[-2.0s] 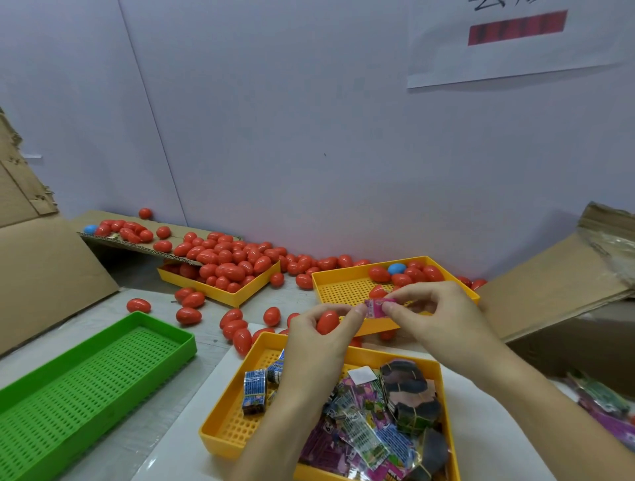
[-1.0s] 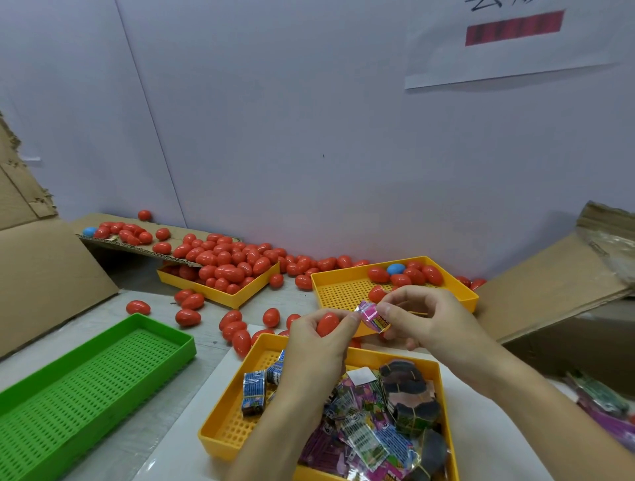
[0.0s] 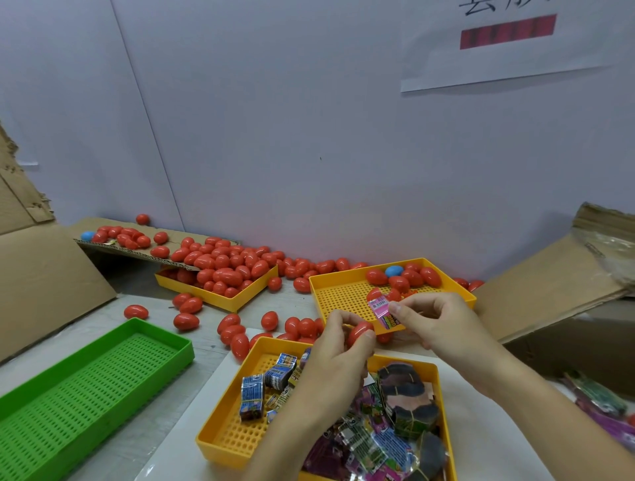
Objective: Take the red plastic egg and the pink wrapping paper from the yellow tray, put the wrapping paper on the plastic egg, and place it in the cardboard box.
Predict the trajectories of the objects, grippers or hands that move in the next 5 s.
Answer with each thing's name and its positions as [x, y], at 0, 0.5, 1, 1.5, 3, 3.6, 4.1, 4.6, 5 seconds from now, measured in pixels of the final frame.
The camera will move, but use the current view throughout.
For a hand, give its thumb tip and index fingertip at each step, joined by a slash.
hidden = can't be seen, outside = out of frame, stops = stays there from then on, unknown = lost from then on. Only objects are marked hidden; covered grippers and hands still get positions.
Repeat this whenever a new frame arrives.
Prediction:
red plastic egg: [359, 333] [369, 335] [362, 331] [365, 329] [373, 331] [369, 319] [369, 314] [367, 323] [359, 323]
pink wrapping sleeve: [384, 311] [377, 318] [372, 316] [376, 315] [386, 320] [379, 314] [369, 309] [368, 316] [360, 318]
left hand: [370, 326]/[368, 329] [387, 334]/[366, 319] [388, 335]/[361, 320] [381, 326]/[366, 313] [398, 341]/[377, 321] [382, 327]/[368, 310] [366, 312]/[364, 312] [362, 304]/[388, 325] [358, 302]/[385, 320]
right hand: [389, 300]/[381, 315] [388, 305]/[374, 312] [382, 316]/[372, 313] [389, 317]/[379, 305] [381, 325]/[369, 316] [373, 321]/[366, 299] [357, 332]/[361, 296] [358, 335]/[356, 294] [350, 340]/[347, 300]

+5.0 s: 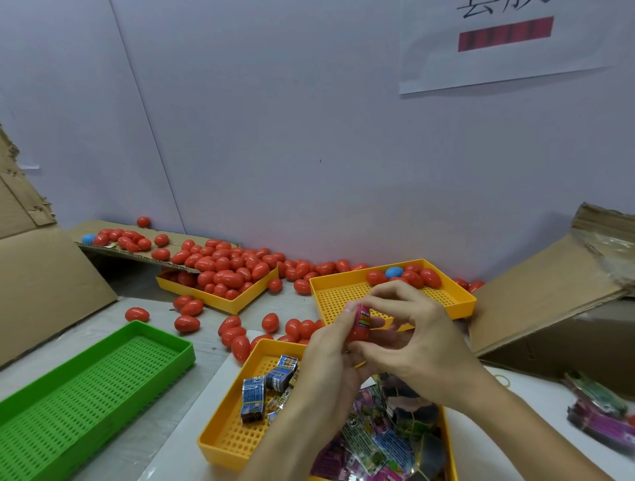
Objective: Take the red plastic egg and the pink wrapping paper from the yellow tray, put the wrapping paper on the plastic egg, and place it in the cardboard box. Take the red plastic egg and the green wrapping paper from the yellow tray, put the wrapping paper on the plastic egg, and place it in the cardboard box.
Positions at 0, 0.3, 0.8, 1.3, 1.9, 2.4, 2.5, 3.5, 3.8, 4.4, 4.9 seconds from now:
red plastic egg: [359, 324] [367, 328] [363, 323] [363, 331] [366, 324] [359, 318] [357, 321] [362, 317] [485, 283] hidden hidden
pink wrapping sleeve: [360, 319] [368, 325] [364, 322] [363, 328] [367, 325] [359, 318] [357, 321] [362, 315] [485, 284] hidden hidden
left hand: [358, 303]/[385, 322] [364, 304]/[386, 327] [356, 304]/[391, 332] [353, 305]/[384, 328] [355, 306]/[382, 330] [344, 310]/[382, 321] [344, 311]/[382, 323] [370, 305]/[369, 314] [501, 268]/[491, 278] [544, 253]/[555, 267] [343, 330]/[342, 353]
right hand: [350, 342]/[347, 301] [355, 344]/[350, 309] [353, 338]/[348, 307] [353, 349]/[344, 312] [355, 342]/[352, 306] [352, 340]/[352, 291] [351, 341]/[348, 293] [440, 329]/[426, 322] [439, 329]/[430, 333] [441, 327]/[436, 322] [438, 340]/[421, 337]

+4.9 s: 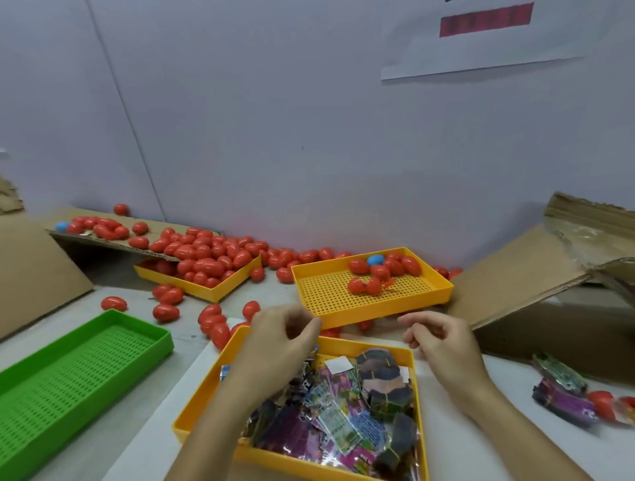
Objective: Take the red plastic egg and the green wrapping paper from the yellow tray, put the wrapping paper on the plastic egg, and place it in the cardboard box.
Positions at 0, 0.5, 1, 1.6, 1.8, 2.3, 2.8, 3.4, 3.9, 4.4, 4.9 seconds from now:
red plastic egg: [380, 272] [380, 272] [377, 271] [373, 249] [352, 268] [339, 297] [318, 304] [305, 310] [304, 314] [302, 324] [315, 332]
green wrapping sleeve: [335, 423] [335, 423] [335, 423] [335, 423] [335, 423] [335, 423] [335, 423] [341, 382] [346, 349] [347, 336] [353, 338]
left hand: [320, 316]/[319, 338] [350, 358]/[333, 364] [343, 345]/[333, 352] [337, 339]/[327, 355] [337, 342]/[330, 357] [329, 339]/[334, 335] [317, 293]/[334, 307] [300, 297]/[326, 303] [298, 302]/[322, 305] [309, 304]/[319, 310] [349, 322]/[350, 340]
right hand: [415, 325]/[398, 323] [401, 315]/[387, 314] [369, 255]/[377, 257] [374, 243]/[377, 240] [362, 264]/[356, 259] [348, 293]/[340, 285] [321, 310]/[319, 293] [315, 442]/[343, 401] [323, 356]/[337, 350] [339, 325]/[334, 328] [334, 352]/[332, 311]

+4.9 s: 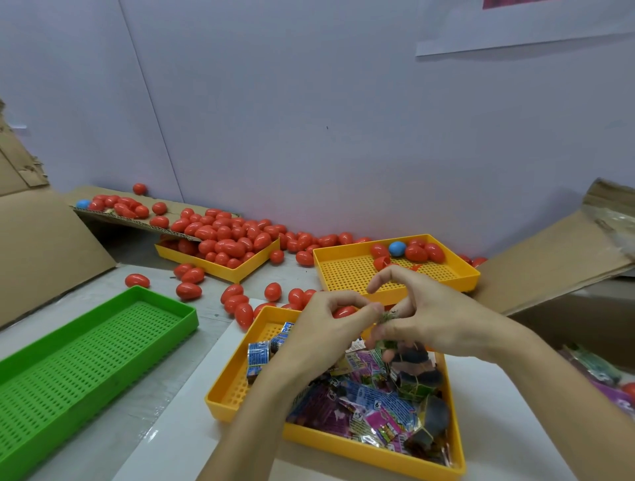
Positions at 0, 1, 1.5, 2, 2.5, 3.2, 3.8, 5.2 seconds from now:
red plastic egg: [345, 313] [328, 297] [329, 297] [330, 302] [331, 300] [320, 297] [320, 297] [353, 296]
green wrapping sleeve: [385, 320] [371, 296] [378, 285] [362, 302] [378, 298] [362, 293] [365, 290] [390, 280]
left hand: [381, 304]/[381, 322] [369, 285]/[360, 303] [371, 284]/[365, 293] [367, 290]/[355, 309] [366, 286]/[367, 291] [357, 277]/[356, 298] [357, 276]/[356, 297] [366, 296]/[375, 288]
right hand: [366, 333]/[363, 292] [375, 287]/[373, 293] [388, 276]/[376, 282] [359, 284]/[363, 283] [383, 278]/[369, 279] [364, 285]/[363, 292] [364, 278]/[356, 290] [391, 276]/[387, 272]

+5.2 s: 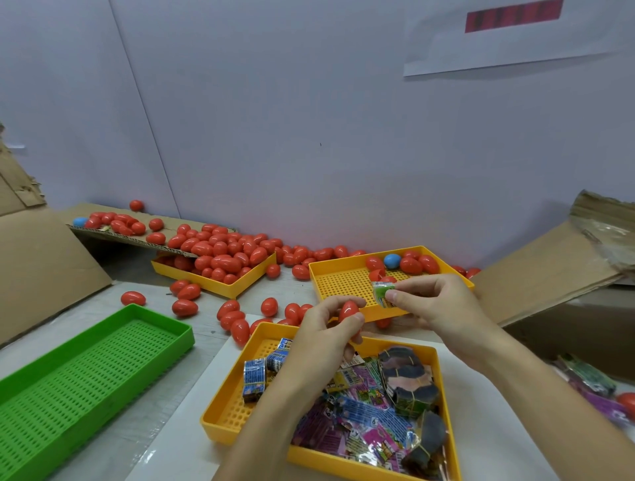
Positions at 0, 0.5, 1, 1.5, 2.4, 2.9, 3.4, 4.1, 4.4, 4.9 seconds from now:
red plastic egg: [348, 311] [355, 310] [358, 310] [359, 308] [362, 312] [364, 315] [365, 316] [362, 303] [357, 310] [359, 302]
green wrapping sleeve: [384, 294] [382, 298] [376, 297] [370, 296] [376, 305] [377, 308] [378, 311] [363, 291] [359, 298] [360, 292]
left hand: [360, 311]/[369, 303] [363, 307]/[364, 298] [368, 311]/[363, 297] [366, 309]/[355, 293] [374, 312]/[367, 301] [378, 319]/[369, 303] [380, 325]/[372, 304] [361, 299]/[353, 294] [357, 287]/[368, 289] [349, 282]/[374, 298]
right hand: [385, 290]/[381, 287] [384, 292]/[380, 287] [380, 297]/[373, 292] [376, 300]/[378, 275] [380, 302]/[370, 292] [378, 307]/[367, 294] [376, 310]/[367, 302] [351, 320]/[359, 278] [347, 322]/[348, 289] [351, 314]/[351, 282]

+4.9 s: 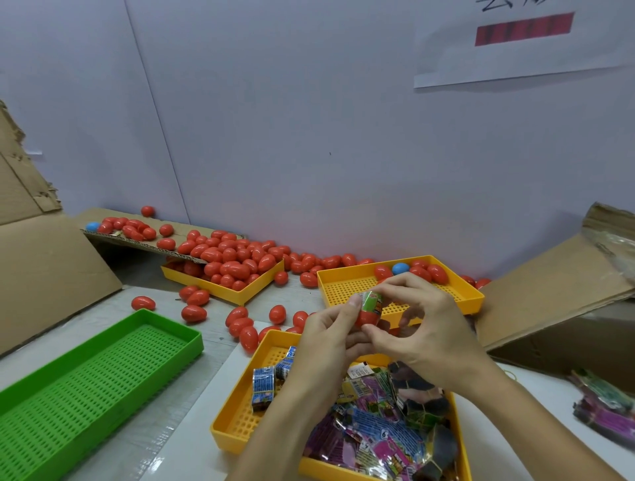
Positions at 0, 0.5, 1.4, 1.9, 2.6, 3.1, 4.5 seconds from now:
red plastic egg: [369, 312] [372, 305] [367, 325] [370, 321] [373, 327] [371, 322] [373, 311]
green wrapping sleeve: [370, 303] [373, 295] [371, 312] [373, 312] [378, 319] [373, 318] [374, 309]
left hand: [360, 291]/[384, 309] [353, 301]/[374, 304] [369, 298]/[390, 318] [366, 297]/[394, 317] [376, 305]/[400, 323] [371, 299]/[396, 313] [365, 305]/[373, 305]
right hand: [362, 324]/[362, 292] [370, 316]/[371, 291] [359, 341]/[356, 304] [362, 339]/[357, 302] [368, 342]/[358, 307] [366, 342]/[356, 304] [376, 321]/[369, 285]

